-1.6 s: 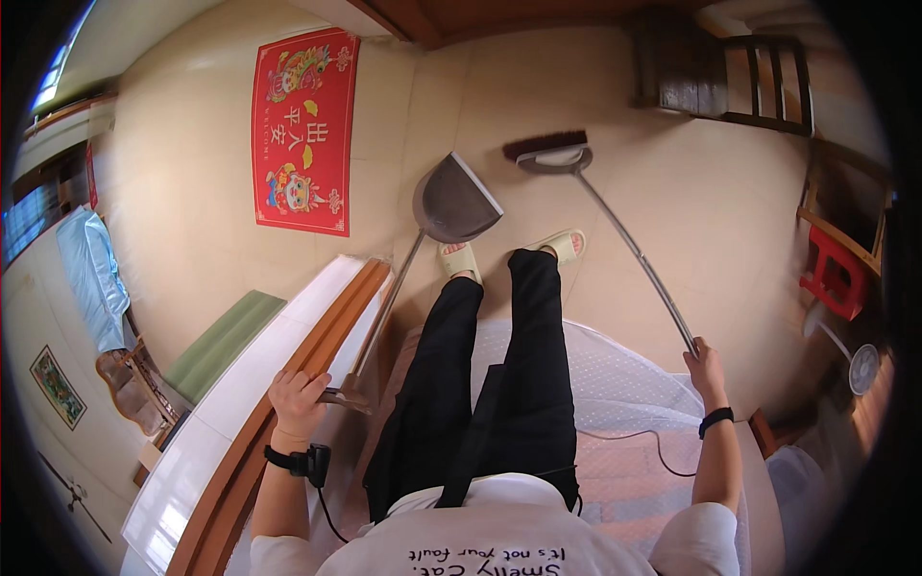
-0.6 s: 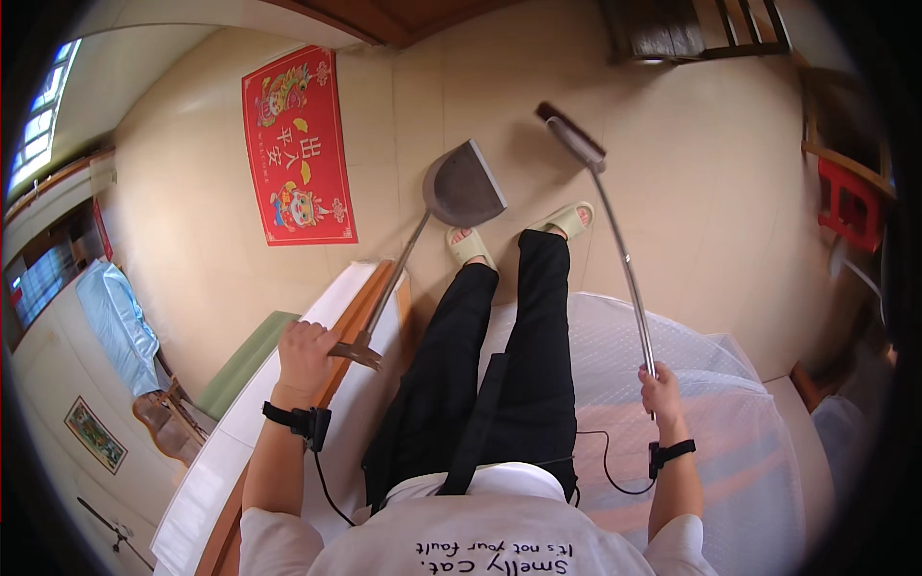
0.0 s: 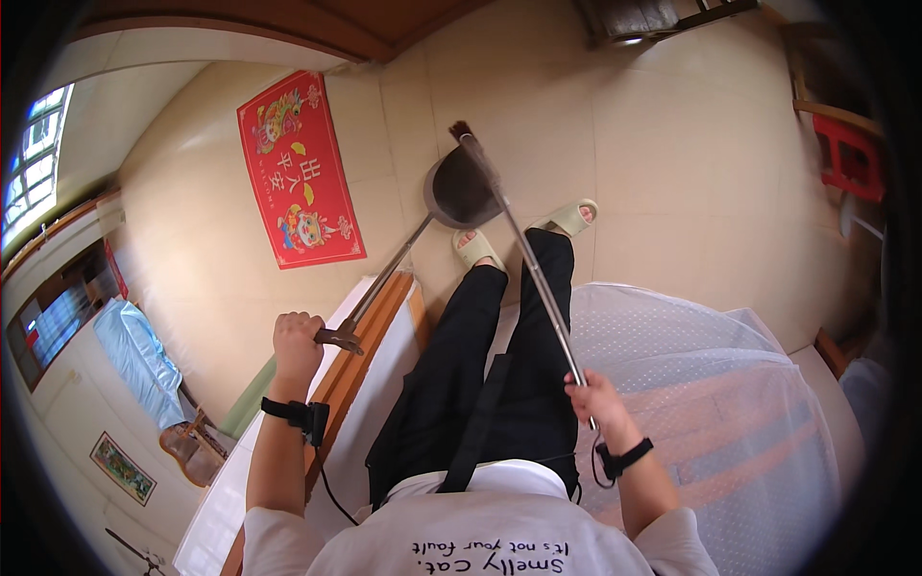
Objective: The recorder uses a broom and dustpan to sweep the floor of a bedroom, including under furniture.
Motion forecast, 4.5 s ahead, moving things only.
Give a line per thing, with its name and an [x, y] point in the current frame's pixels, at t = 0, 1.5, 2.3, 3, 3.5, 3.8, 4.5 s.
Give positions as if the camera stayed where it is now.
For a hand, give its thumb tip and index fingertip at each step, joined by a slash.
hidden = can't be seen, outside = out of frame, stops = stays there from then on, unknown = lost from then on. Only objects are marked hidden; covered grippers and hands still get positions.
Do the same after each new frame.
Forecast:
broom with metal handle: [523, 248] [564, 285] [708, 154] [687, 305] [660, 277] [672, 205] [792, 254]
long-handled gray dustpan: [426, 223] [400, 217] [466, 202] [577, 109] [590, 92] [582, 93] [585, 84]
left hand: [314, 334]/[319, 331] [282, 321]/[286, 322] [370, 350]/[378, 343] [507, 94]/[525, 94] [543, 3]/[558, 6] [528, 5]/[549, 10] [808, 158]/[824, 161]
right hand: [571, 389]/[571, 380] [552, 406]/[555, 396] [714, 252]/[716, 250] [648, 414]/[651, 413] [616, 355]/[612, 357] [646, 330]/[645, 325] [753, 352]/[752, 353]

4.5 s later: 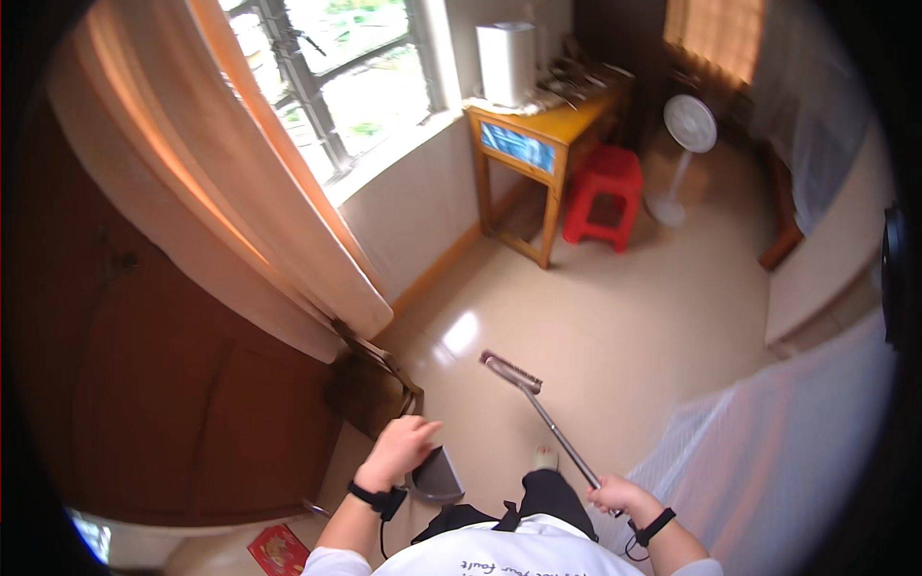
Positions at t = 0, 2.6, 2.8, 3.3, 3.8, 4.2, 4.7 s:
broom with metal handle: [549, 422] [469, 375] [466, 383] [444, 406] [376, 387] [363, 399] [358, 492]
long-handled gray dustpan: [426, 480] [426, 480] [426, 480] [426, 480] [426, 480] [395, 514] [437, 565]
left hand: [427, 447]/[438, 427] [482, 364]/[474, 366] [479, 349]/[471, 353] [462, 378]/[460, 379] [382, 479]/[354, 483] [381, 468]/[379, 474] [484, 553]/[496, 542]
right hand: [585, 497]/[588, 497] [435, 232]/[438, 243] [458, 330]/[475, 342] [476, 351]/[474, 353] [408, 332]/[404, 336] [401, 336]/[398, 335] [351, 428]/[346, 433]

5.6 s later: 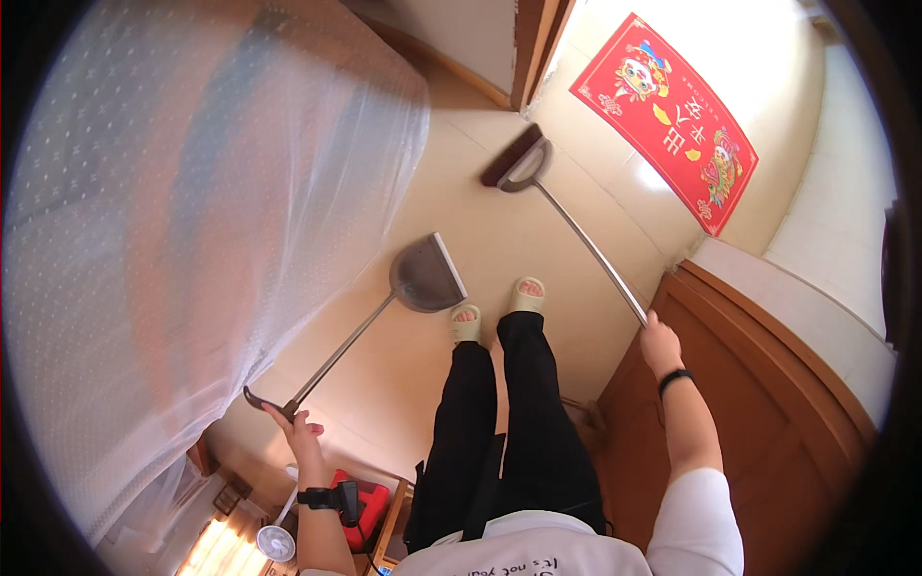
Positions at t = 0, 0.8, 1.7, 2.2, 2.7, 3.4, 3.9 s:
broom with metal handle: [576, 230] [627, 190] [691, 272] [520, 330] [621, 356] [546, 350] [732, 389]
long-handled gray dustpan: [388, 301] [402, 291] [419, 286] [414, 290] [417, 284] [405, 287] [505, 289]
left hand: [299, 413]/[265, 406] [318, 415]/[321, 401] [326, 401]/[341, 385] [328, 392]/[344, 375] [329, 373]/[344, 356] [331, 370]/[342, 366] [432, 417]/[455, 400]
right hand: [649, 328]/[651, 323] [641, 287]/[644, 289] [676, 348]/[677, 346] [551, 466]/[554, 459] [593, 450]/[597, 445] [544, 484]/[547, 476] [681, 486]/[683, 482]

